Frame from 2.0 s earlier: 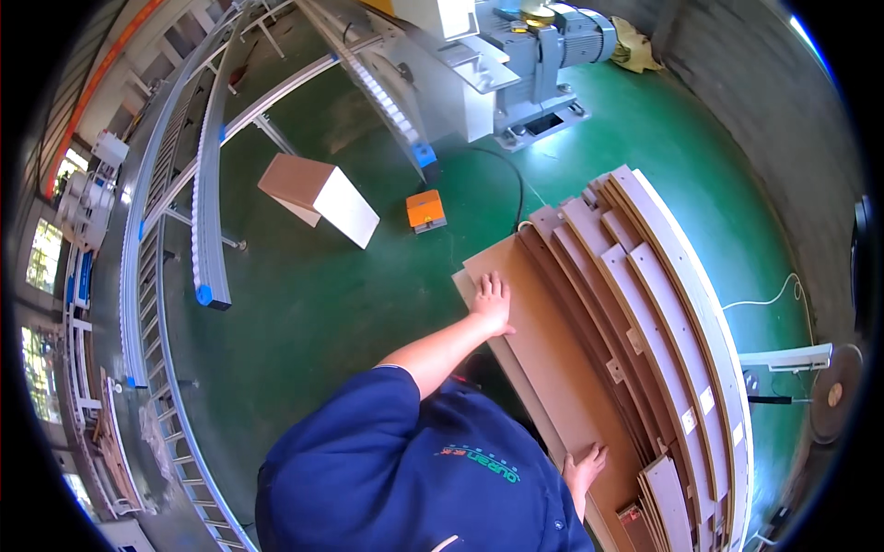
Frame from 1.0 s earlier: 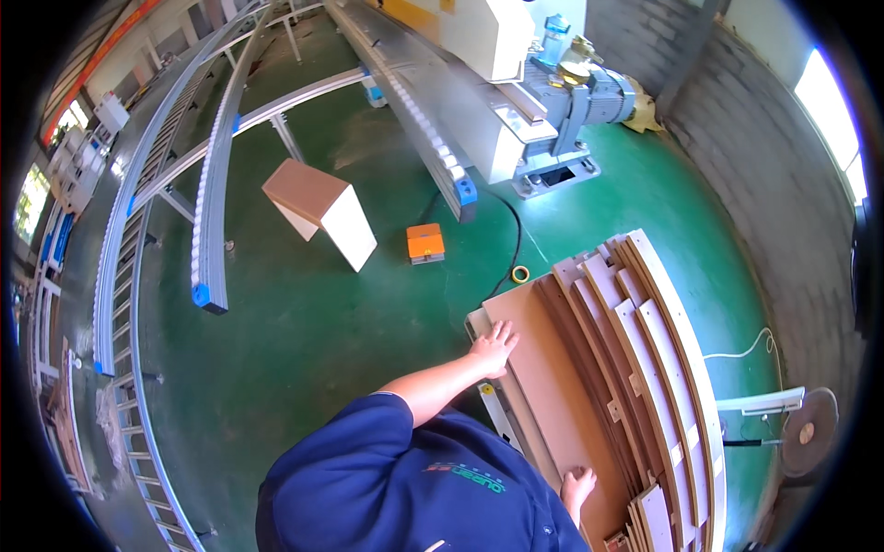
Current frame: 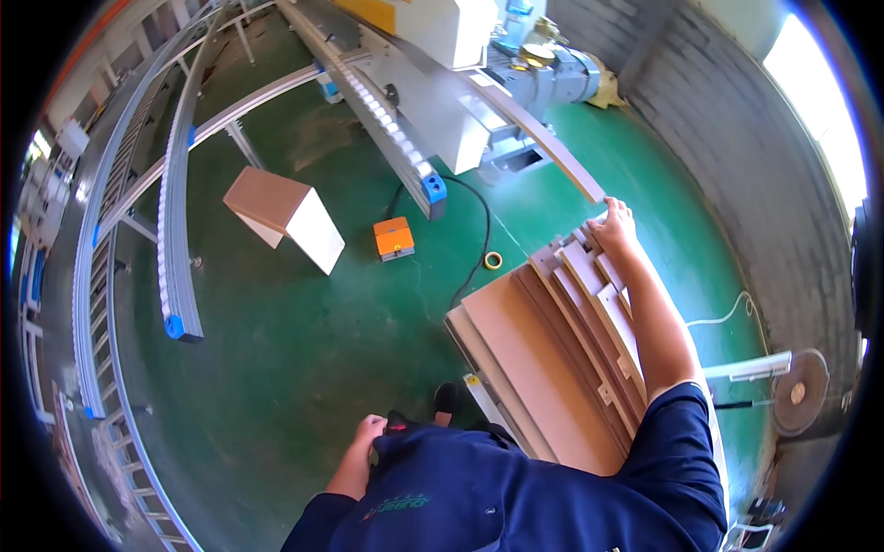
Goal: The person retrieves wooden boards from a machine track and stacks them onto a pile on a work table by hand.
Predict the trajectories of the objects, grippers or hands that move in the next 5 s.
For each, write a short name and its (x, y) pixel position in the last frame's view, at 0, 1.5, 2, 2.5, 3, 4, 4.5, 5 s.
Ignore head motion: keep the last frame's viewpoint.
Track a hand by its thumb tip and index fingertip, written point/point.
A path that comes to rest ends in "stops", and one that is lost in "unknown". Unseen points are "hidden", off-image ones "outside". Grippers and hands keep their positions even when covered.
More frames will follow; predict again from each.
short narrow mauve board with white label: (536, 132) (660, 386) (669, 427) (669, 420) (665, 409) stops
left hand: (386, 419)/(384, 421) (594, 271)/(603, 280) (635, 387)/(637, 388) (647, 377)/(636, 370) (623, 374)/(621, 373) (483, 313)/(482, 314) (484, 304)/(484, 305) (503, 341)/(487, 305)
right hand: (591, 222)/(605, 199) (643, 506)/(658, 487) (690, 512)/(694, 501) (685, 493)/(693, 485) (672, 502)/(682, 497) (634, 464)/(649, 458) (632, 466)/(643, 463) (632, 467)/(643, 463)

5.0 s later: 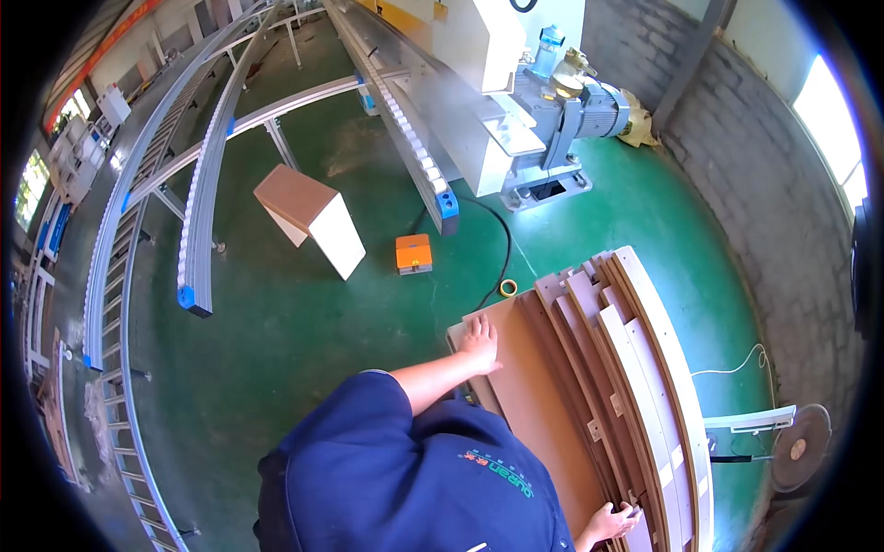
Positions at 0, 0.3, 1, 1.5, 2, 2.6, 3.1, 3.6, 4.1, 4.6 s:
long narrow mauve board with white label: hidden hidden hidden (534, 134) (534, 134) (572, 184) (577, 183) (586, 196) (609, 227) (634, 265)
right hand: (613, 510)/(624, 507) (612, 510)/(622, 507) (636, 463)/(656, 456) (651, 396)/(669, 382) (649, 386)/(661, 375) (640, 318)/(656, 299) (669, 381)/(682, 359) (683, 440)/(698, 419) (668, 399)/(685, 377) (683, 438)/(697, 414)

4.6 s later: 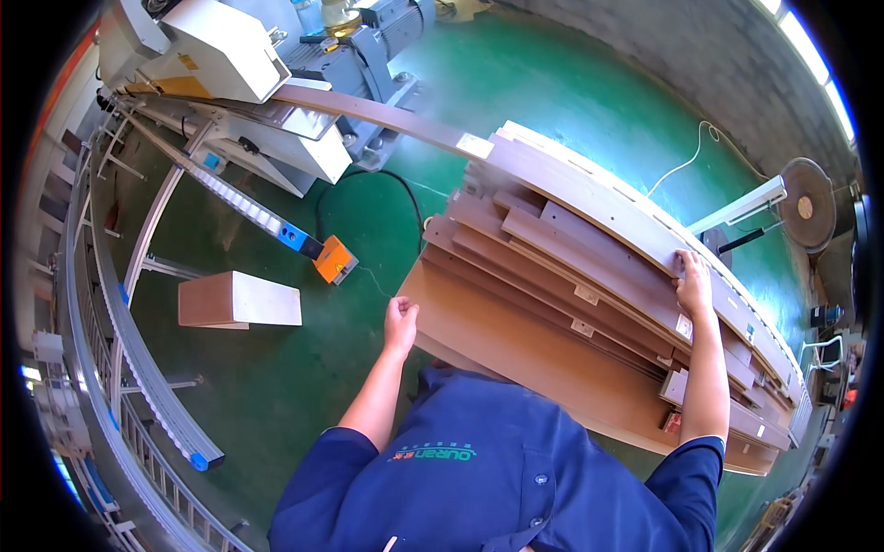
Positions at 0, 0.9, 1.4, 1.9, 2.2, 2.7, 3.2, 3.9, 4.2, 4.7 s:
long narrow mauve board with white label: (504, 160) (641, 236) (701, 273) (697, 279) (690, 298) (685, 295) (672, 286) (649, 266) (647, 272) (678, 292)
left hand: (414, 305)/(408, 299) (406, 302)/(403, 297) (407, 303)/(404, 298) (405, 304)/(400, 299) (418, 307)/(411, 301) (422, 308)/(413, 301) (429, 308)/(420, 302) (431, 304)/(422, 299) (433, 304)/(424, 296) (438, 312)/(423, 296)
right hand: (680, 283)/(680, 252) (686, 295)/(694, 269) (704, 305)/(706, 279) (690, 298)/(689, 274) (704, 329)/(705, 306) (706, 334)/(710, 311) (720, 339)/(723, 324) (709, 331)/(714, 328) (689, 314)/(698, 306) (697, 317)/(704, 305)

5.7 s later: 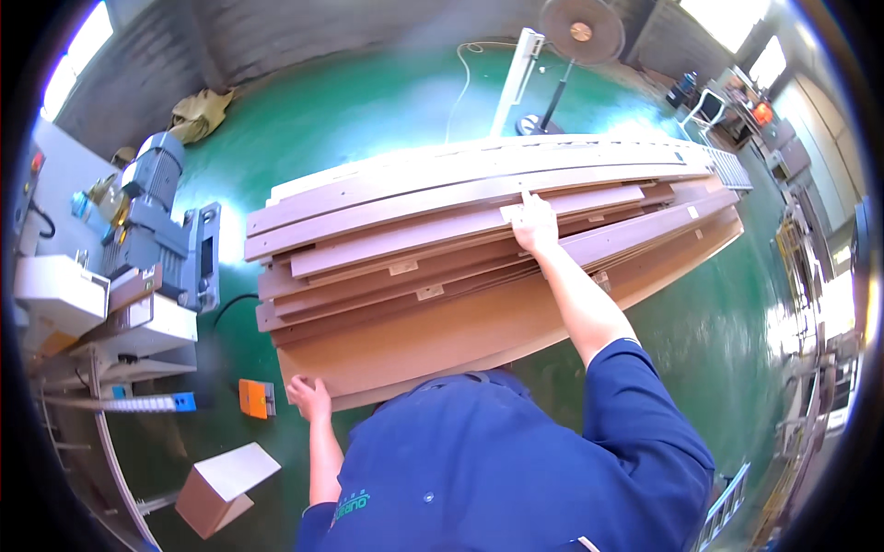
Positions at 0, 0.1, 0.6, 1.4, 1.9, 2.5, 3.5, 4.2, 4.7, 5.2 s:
long narrow mauve board with white label: (518, 185) (524, 182) (504, 173) stops
long narrow mauve board with white label: (134, 286) (134, 286) (134, 286) (134, 286) (170, 281) (186, 263) (248, 247) (438, 191) (511, 189) (589, 186)
left hand: (317, 381)/(303, 378) (316, 379)/(303, 377) (315, 383)/(302, 383) (324, 375)/(308, 375) (327, 377)/(310, 375) (330, 370)/(313, 370) (347, 358)/(313, 364) (389, 365)/(338, 356) (390, 370)/(335, 356) (373, 378)/(318, 364)
right hand: (519, 209)/(529, 190) (522, 208)/(532, 190) (502, 210)/(508, 201) (405, 205)/(406, 172) (415, 204)/(399, 178) (508, 184)/(491, 157) (476, 202)/(460, 171) (570, 187)/(557, 152) (590, 193)/(576, 169) (580, 209)/(567, 192)

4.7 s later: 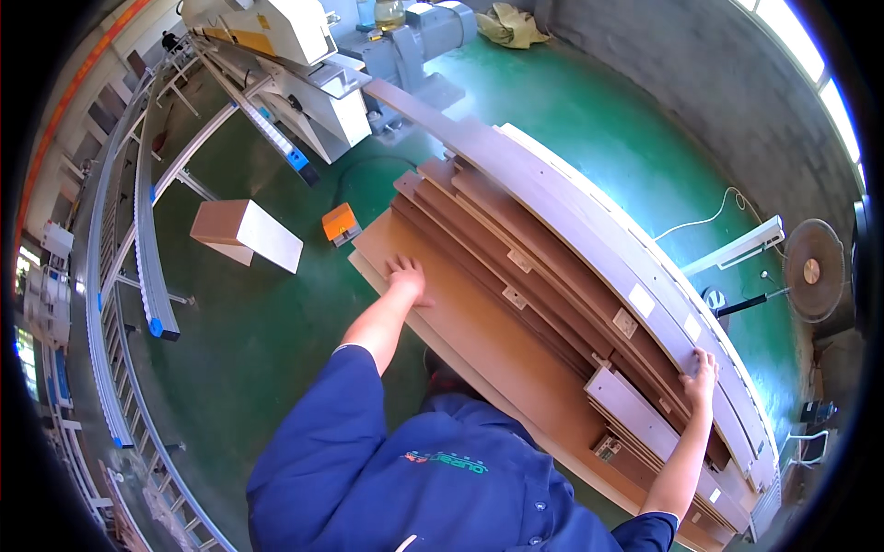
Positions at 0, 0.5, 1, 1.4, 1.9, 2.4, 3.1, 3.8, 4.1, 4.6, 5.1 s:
long narrow mauve board with white label: (666, 297) (666, 297) (666, 297) (666, 297) (666, 297) (690, 353) (697, 362) (689, 362) stops
long narrow mauve board with white label: (639, 299) (663, 355) (662, 359) (683, 380) (674, 367) (676, 369) (684, 379) (676, 378) stops
left hand: (431, 307)/(414, 257) (416, 297)/(400, 247) (414, 297)/(400, 246) (435, 306)/(419, 256) (432, 308)/(420, 256) (430, 307)/(419, 254) (430, 305)/(417, 255) (420, 304)/(409, 244) (420, 300)/(407, 240) (415, 292)/(410, 235) (432, 304)/(418, 264)
right hand: (683, 382)/(697, 353) (664, 381)/(671, 359) (656, 374)/(671, 356) (683, 408)/(696, 388) (664, 386)/(685, 368) (663, 301)/(681, 293) (673, 305)/(683, 298) (660, 310)/(678, 305) (606, 370)/(607, 362) (556, 431)/(561, 438) (540, 427)/(556, 426)

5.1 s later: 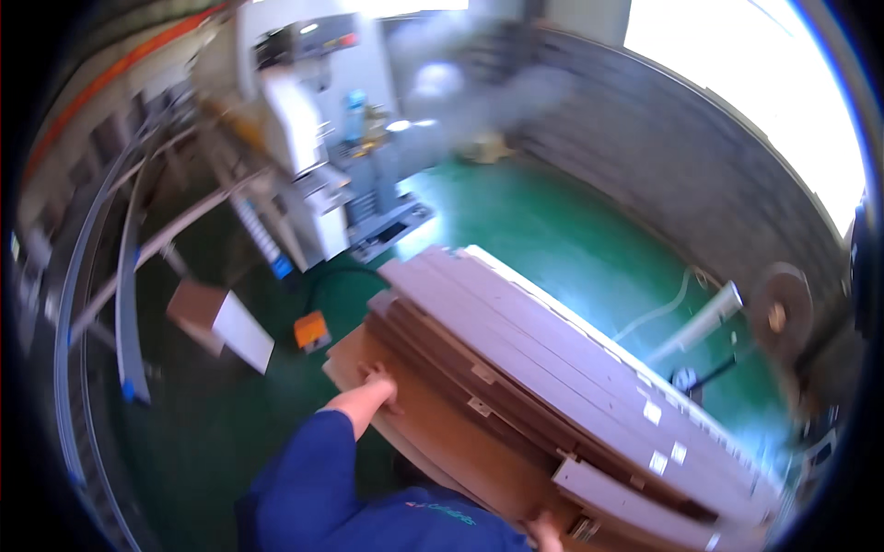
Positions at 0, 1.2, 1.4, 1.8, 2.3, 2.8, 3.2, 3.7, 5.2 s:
right hand: (517, 519)/(534, 517) (523, 519)/(539, 516) (522, 519)/(539, 515) (574, 473)/(579, 466) (681, 443)/(702, 436) (672, 432)/(690, 423) (655, 421)/(674, 412) unknown

